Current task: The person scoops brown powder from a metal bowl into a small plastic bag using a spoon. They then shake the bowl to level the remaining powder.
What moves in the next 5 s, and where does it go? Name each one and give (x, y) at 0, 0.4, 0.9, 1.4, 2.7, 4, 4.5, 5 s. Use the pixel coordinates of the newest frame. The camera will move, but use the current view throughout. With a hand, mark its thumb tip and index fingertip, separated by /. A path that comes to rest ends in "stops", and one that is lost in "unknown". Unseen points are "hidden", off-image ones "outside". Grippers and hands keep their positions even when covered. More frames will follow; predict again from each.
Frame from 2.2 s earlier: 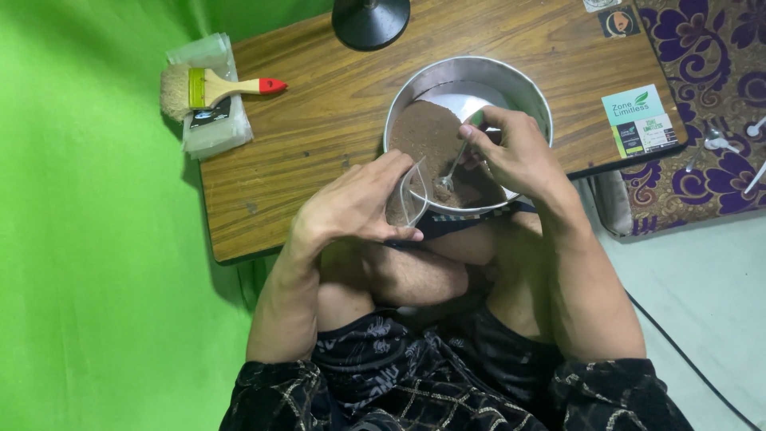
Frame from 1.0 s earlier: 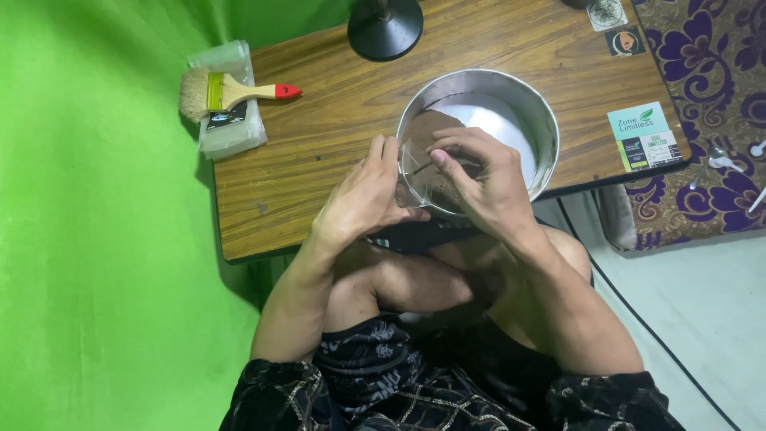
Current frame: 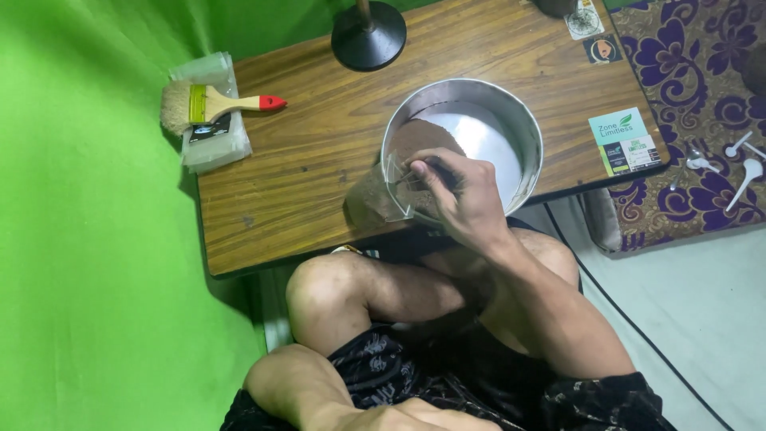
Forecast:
small metal spoon: (413, 175) (404, 180) (409, 180) (421, 178) (461, 175) (449, 170) (452, 166) (466, 148)
right hand: (415, 158)/(405, 163) (407, 163)/(399, 169) (410, 174)/(403, 172) (435, 170)/(425, 170) (464, 144)/(466, 161) (456, 147)/(458, 157) (465, 139)/(462, 152) (492, 119)/(476, 132)

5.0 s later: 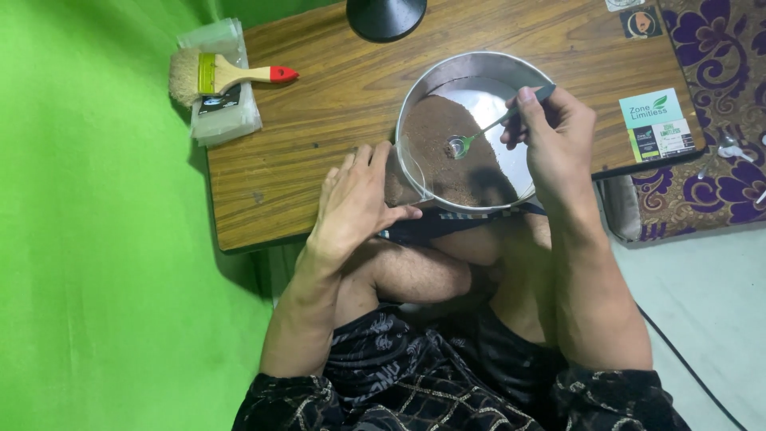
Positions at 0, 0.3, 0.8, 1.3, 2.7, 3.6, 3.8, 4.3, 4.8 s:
small metal spoon: (496, 123) (449, 146) (485, 123) (460, 145) (461, 153) (482, 125) (441, 151) (493, 132) (484, 148)
right hand: (527, 92)/(508, 106) (464, 123)/(459, 129) (501, 100)/(494, 106) (472, 123)/(471, 131) (474, 130)/(473, 137) (508, 98)/(497, 106) (453, 138)/(448, 134) (510, 99)/(504, 113) (492, 119)/(496, 133)

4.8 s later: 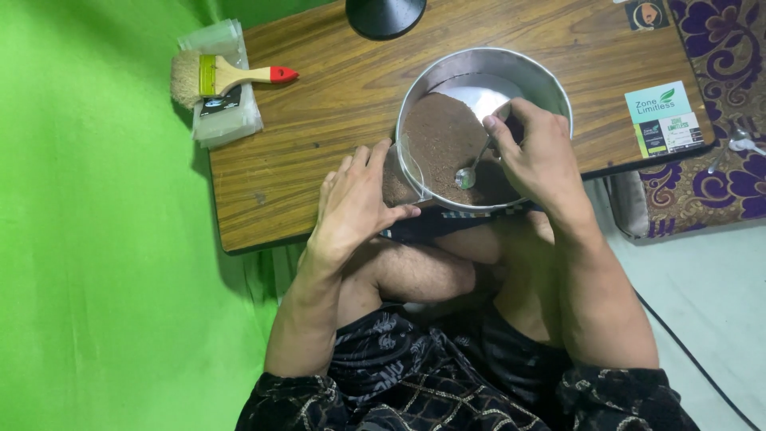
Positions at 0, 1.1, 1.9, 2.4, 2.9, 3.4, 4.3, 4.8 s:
small metal spoon: (485, 147) (464, 150) (486, 128) (446, 149) (482, 134) (494, 137) (490, 143) (486, 148)
left hand: (414, 213)/(386, 141) (413, 213)/(387, 142) (414, 213)/(388, 142) (414, 214)/(387, 143) (411, 213)/(385, 144) (412, 214)/(384, 143) (398, 220)/(392, 138) (406, 219)/(392, 138)
right hand: (492, 118)/(497, 132) (473, 121)/(474, 129) (505, 100)/(500, 110) (457, 128)/(457, 132) (496, 108)/(497, 114) (507, 107)/(507, 116) (494, 121)/(500, 126) (487, 129)/(490, 134)

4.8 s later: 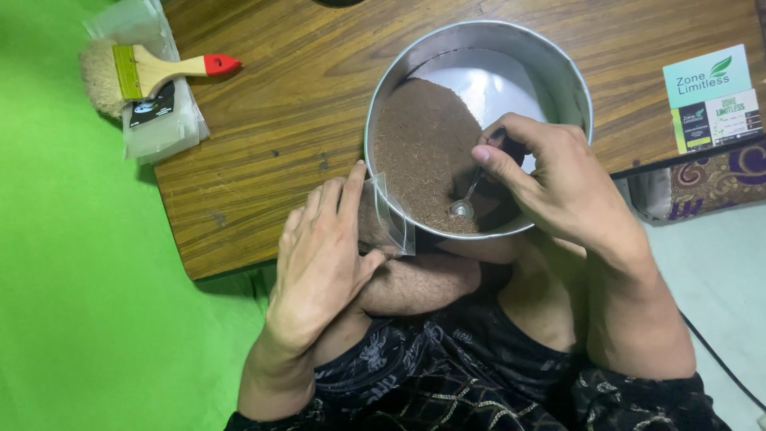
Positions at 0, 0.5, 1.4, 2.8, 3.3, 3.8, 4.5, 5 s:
small metal spoon: (478, 178) (472, 184) (479, 161) (464, 188) (463, 188) (462, 190) (484, 166) (438, 198)
right hand: (478, 155)/(483, 156) (471, 158)/(478, 161) (516, 112)/(502, 129) (467, 158)/(472, 167) (462, 177)/(466, 175) (464, 169)/(465, 170) (498, 126)/(492, 144) (463, 168)/(461, 173)

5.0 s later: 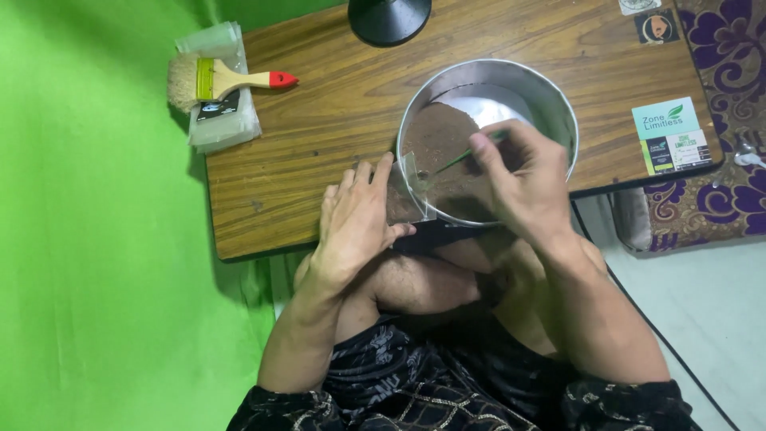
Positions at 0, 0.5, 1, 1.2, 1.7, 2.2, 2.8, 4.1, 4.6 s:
small metal spoon: (458, 159) (490, 150) (489, 157) (486, 159) (475, 165) (471, 168) (472, 168) (467, 160) (467, 157)
right hand: (479, 134)/(477, 141) (504, 120)/(503, 136) (496, 127)/(504, 141) (492, 130)/(498, 144) (483, 137)/(488, 154) (478, 140)/(481, 155) (476, 143)/(478, 157) (474, 136)/(474, 151) (476, 132)/(473, 147)

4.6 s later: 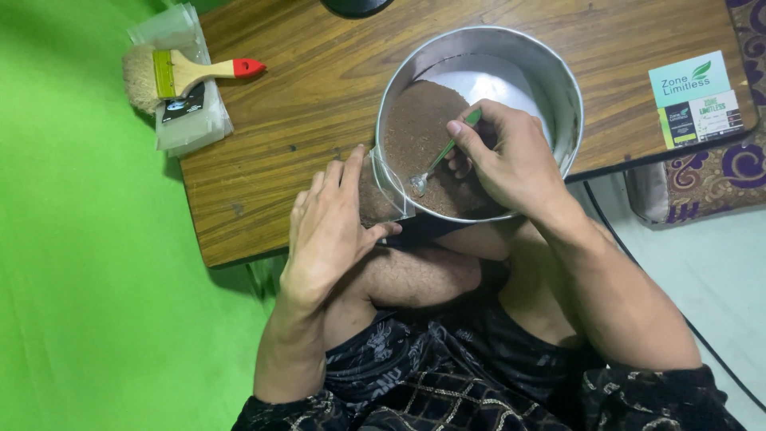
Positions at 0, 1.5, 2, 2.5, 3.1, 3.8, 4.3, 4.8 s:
small metal spoon: (445, 150) (465, 135) (443, 154) (442, 153) (435, 148) stops
right hand: (453, 122)/(452, 137) (485, 105)/(478, 119) (453, 124)/(460, 138) (453, 124)/(458, 143) (443, 121)/(447, 140) (431, 133)/(434, 144) (431, 129)/(435, 142) (435, 124)/(439, 141)

